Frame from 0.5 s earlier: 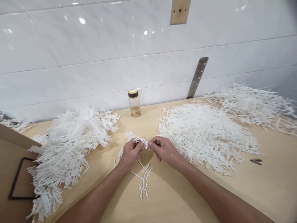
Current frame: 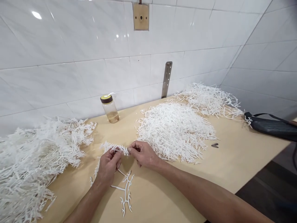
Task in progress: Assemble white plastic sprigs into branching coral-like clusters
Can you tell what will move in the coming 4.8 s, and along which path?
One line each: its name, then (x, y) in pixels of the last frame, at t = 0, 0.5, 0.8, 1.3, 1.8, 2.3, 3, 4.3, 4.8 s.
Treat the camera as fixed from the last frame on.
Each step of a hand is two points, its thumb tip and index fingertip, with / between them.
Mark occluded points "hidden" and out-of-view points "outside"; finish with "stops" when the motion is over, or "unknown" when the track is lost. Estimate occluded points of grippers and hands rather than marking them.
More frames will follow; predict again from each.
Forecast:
left hand: (124, 150)/(120, 156) (123, 150)/(119, 160) (122, 149)/(120, 158) (123, 149)/(121, 160) (122, 147)/(123, 157) (124, 149)/(123, 158) (125, 151)/(123, 163) stops
right hand: (129, 149)/(129, 152) (127, 151)/(128, 154) (127, 151)/(128, 154) (128, 152)/(128, 155) (131, 149)/(132, 150) (152, 128)/(150, 126) (131, 154)/(130, 156) (130, 152)/(128, 154) (129, 154)/(129, 157)

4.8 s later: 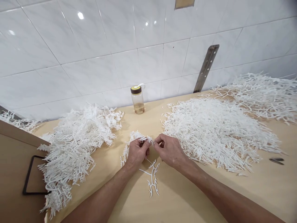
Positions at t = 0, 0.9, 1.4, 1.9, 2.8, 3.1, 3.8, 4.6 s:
left hand: (152, 139)/(149, 148) (152, 141)/(151, 147) (155, 142)/(154, 152) (155, 140)/(152, 152) (153, 145)/(150, 152) (154, 140)/(152, 149) (157, 143)/(151, 151) (156, 144)/(152, 151)
right hand: (156, 144)/(155, 146) (167, 133)/(168, 136) (182, 119)/(179, 118) (157, 142)/(155, 143) (151, 149)/(150, 151) (169, 128)/(169, 129) (157, 140)/(154, 143) (170, 130)/(168, 131)

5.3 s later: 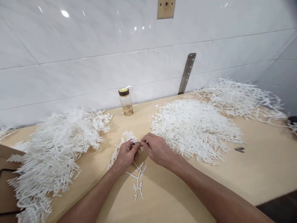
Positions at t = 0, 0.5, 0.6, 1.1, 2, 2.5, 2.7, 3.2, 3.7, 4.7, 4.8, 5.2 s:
left hand: (142, 142)/(138, 151) (144, 143)/(139, 152) (144, 145)/(140, 154) (144, 146)/(147, 148) (143, 146)/(145, 144) (140, 144)/(144, 144) (141, 145)/(144, 145) (144, 147)/(146, 148) (140, 143)/(140, 145) (138, 140)/(135, 146) (138, 140)/(135, 147) (140, 140)/(134, 150)
right hand: (144, 142)/(143, 145) (151, 135)/(149, 138) (160, 128)/(157, 131) (175, 116)/(176, 114) (144, 134)/(148, 140) (146, 135)/(143, 141) (146, 137)/(143, 135) (145, 138)/(145, 139) (143, 139)/(146, 143) (142, 141)/(142, 144) (143, 142)/(143, 144) (144, 141)/(146, 144)

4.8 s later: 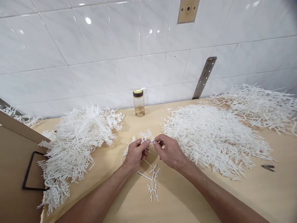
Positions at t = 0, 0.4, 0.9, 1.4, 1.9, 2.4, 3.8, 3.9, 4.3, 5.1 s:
left hand: (151, 140)/(147, 147) (153, 141)/(146, 150) (153, 142)/(147, 153) (153, 143)/(148, 153) (152, 139)/(149, 149) (149, 137)/(149, 148) (152, 140)/(150, 145) (152, 141)/(149, 146) (155, 142)/(147, 149) (149, 138)/(147, 143)
right hand: (155, 143)/(155, 145) (157, 142)/(158, 145) (158, 140)/(158, 144) (164, 137)/(164, 141) (184, 124)/(184, 122) (154, 143)/(154, 143) (158, 141)/(156, 142) (157, 141)/(156, 141) (157, 141)/(154, 141) (151, 144)/(150, 144)

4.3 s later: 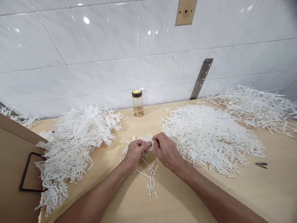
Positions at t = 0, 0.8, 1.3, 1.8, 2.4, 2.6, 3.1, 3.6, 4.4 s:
left hand: (153, 142)/(146, 149) (148, 137)/(146, 143) (149, 138)/(148, 143) (150, 139)/(148, 142) (150, 140)/(147, 146) (149, 142)/(147, 149) (145, 136)/(147, 144) (147, 137)/(147, 144) (148, 139)/(147, 145)
right hand: (156, 140)/(153, 140) (150, 143)/(149, 143) (149, 141)/(149, 143) (151, 141)/(150, 143) (155, 141)/(154, 143) (155, 143)/(156, 145) (181, 123)/(181, 121) (150, 142)/(150, 144) (153, 140)/(152, 141)

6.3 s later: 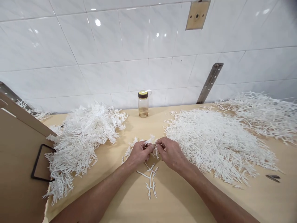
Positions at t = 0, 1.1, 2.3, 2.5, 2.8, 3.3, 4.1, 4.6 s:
left hand: (157, 145)/(151, 153) (155, 143)/(151, 150) (159, 146)/(152, 153) (155, 141)/(153, 146) (154, 140)/(152, 147) (154, 141)/(153, 148) (156, 142)/(152, 147) (157, 143)/(151, 152)
right hand: (158, 144)/(157, 147) (158, 143)/(157, 143) (165, 138)/(163, 141) (182, 129)/(183, 129) (166, 137)/(164, 136) (165, 138)/(163, 134) (157, 145)/(156, 150) (158, 148)/(159, 152)

